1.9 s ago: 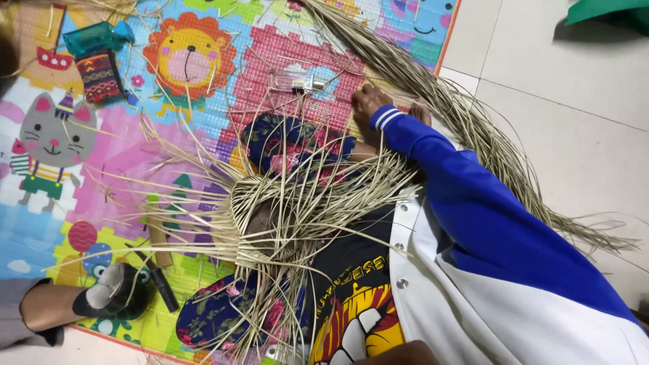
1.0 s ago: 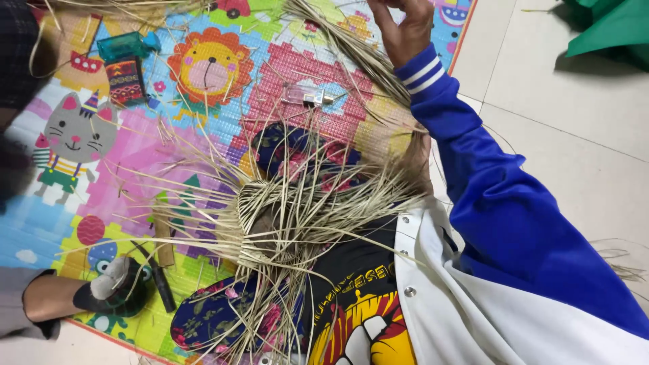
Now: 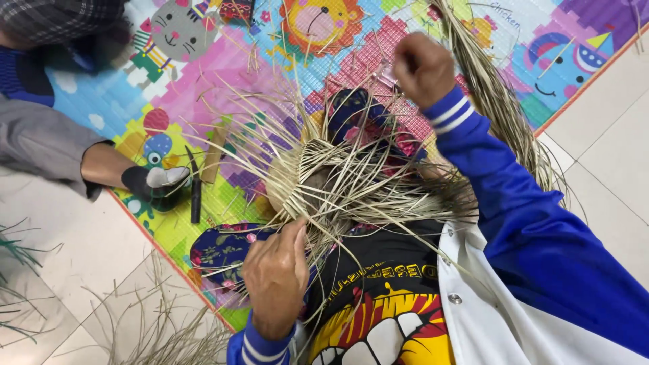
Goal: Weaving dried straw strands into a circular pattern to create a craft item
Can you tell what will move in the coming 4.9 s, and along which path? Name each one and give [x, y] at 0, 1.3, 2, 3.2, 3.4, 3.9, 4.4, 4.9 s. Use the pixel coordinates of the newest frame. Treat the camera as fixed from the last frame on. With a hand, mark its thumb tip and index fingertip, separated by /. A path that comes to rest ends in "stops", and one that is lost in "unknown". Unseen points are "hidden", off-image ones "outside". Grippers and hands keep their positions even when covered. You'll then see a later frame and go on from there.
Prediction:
partly woven straw craft piece: [309, 185] [309, 185] [309, 185] [309, 173] [308, 181] [310, 173] [322, 151] [317, 162]
single dried straw strand: [355, 147] [242, 175] [287, 190] [301, 193] hidden hidden hidden hidden
left hand: [300, 232]/[301, 220] [110, 249]/[111, 237] [267, 199]/[272, 181] [291, 205]/[293, 202] [280, 218]/[285, 217] [254, 241]/[260, 237] [236, 249]/[248, 246] [232, 256]/[245, 255]
right hand: [400, 54]/[402, 52] [378, 115]/[380, 114] [311, 187]/[311, 193] [311, 182]/[311, 177] [314, 182]/[316, 176] [312, 179]/[313, 175] [311, 165]/[314, 165] [312, 175]/[312, 171]

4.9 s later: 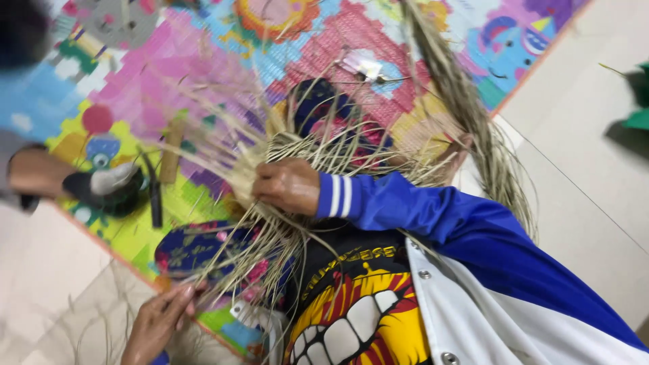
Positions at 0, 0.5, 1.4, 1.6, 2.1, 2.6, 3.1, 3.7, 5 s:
partly woven straw craft piece: [269, 177] [266, 180] [278, 185] [289, 186] [263, 186] stops
single dried straw strand: hidden hidden hidden hidden hidden hidden [341, 96] [296, 169] [272, 154]
left hand: [187, 291]/[202, 286] [176, 296]/[187, 286] [271, 239]/[267, 234] [292, 247]/[288, 247] [320, 258]/[316, 254] [291, 259]/[291, 254] [290, 255]/[291, 248] [305, 234]/[305, 222] [155, 297]/[149, 302]
right hand: [264, 195]/[263, 191] [261, 192]/[265, 187] [278, 224]/[275, 221] [294, 203]/[291, 200] [464, 96]/[463, 100] [350, 94]/[348, 89] [333, 90]/[342, 88] [315, 143]/[310, 136] [343, 48]/[343, 38]

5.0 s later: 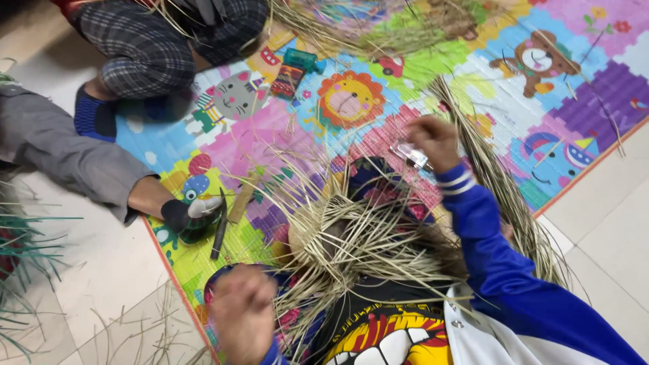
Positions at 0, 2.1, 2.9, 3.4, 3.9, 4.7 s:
single dried straw strand: [345, 203] [366, 202] [334, 215] [321, 240] [317, 221] [313, 245]
left hand: [234, 289]/[228, 292] [178, 331]/[170, 329] [222, 269]/[227, 275] [114, 334]/[122, 334] [310, 252]/[317, 246] [289, 264]/[294, 258]
right hand: [410, 140]/[412, 133] [406, 128]/[402, 132] [379, 180]/[375, 193] unknown

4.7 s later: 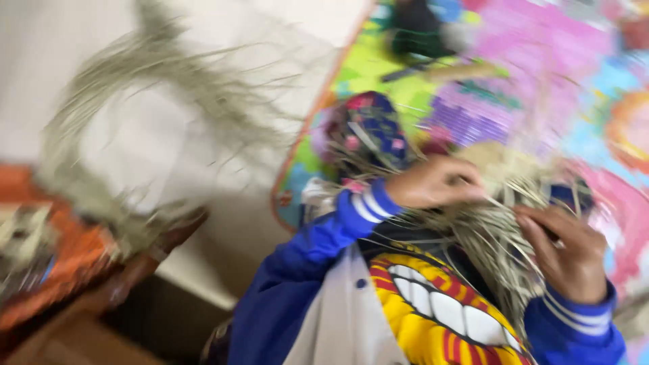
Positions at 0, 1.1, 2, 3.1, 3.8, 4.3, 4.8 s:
partly woven straw craft piece: [497, 182] [480, 172] [458, 179] [467, 173] [474, 173] [481, 176] [484, 175]
single dried straw strand: [502, 204] [471, 175] hidden hidden hidden hidden hidden
left hand: [477, 193]/[475, 191] [459, 169]/[455, 172] [388, 152]/[376, 164] [453, 174]/[449, 171] [454, 180]/[446, 173] [463, 178]/[443, 172] [478, 181]/[461, 177]
right hand: [524, 225]/[523, 212] [476, 182]/[480, 184] [474, 186]/[480, 184] [469, 182]/[476, 183] [484, 185]/[488, 185] stops

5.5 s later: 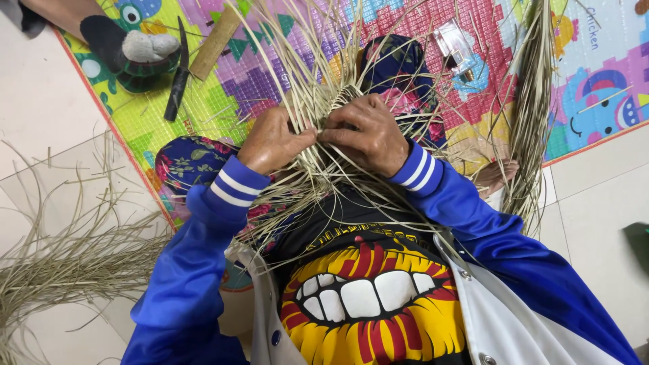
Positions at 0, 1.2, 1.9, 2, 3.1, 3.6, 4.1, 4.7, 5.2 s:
partly woven straw craft piece: [319, 120] [324, 115] [332, 116] [344, 108] [333, 116] [328, 118] [328, 113] [320, 126] [320, 121]
left hand: [318, 129]/[308, 137] [329, 124]/[314, 130] [330, 123]/[321, 123] [329, 123]/[320, 124] [324, 122]/[312, 127] [320, 124]/[316, 123] [326, 124]/[316, 122] [296, 139]/[297, 137] [296, 138]/[298, 142]
right hand: [325, 136]/[322, 136] [330, 147]/[329, 141] [414, 163]/[418, 178] [450, 168]/[457, 186] [569, 148]/[563, 148] [617, 132]/[615, 126] unknown

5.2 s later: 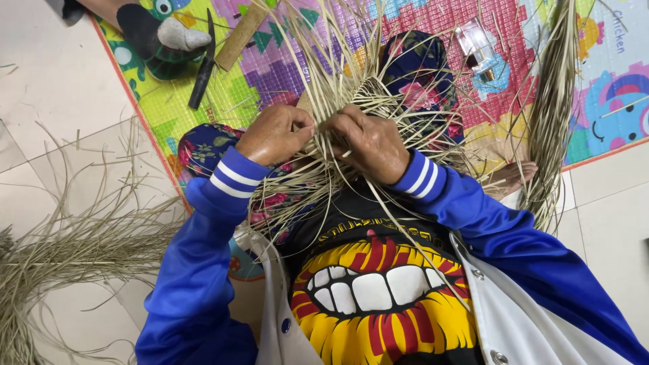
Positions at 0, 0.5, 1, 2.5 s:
right hand: [325, 144]/[328, 127] [337, 149]/[339, 136] [344, 144]/[348, 131] [329, 140]/[334, 138]

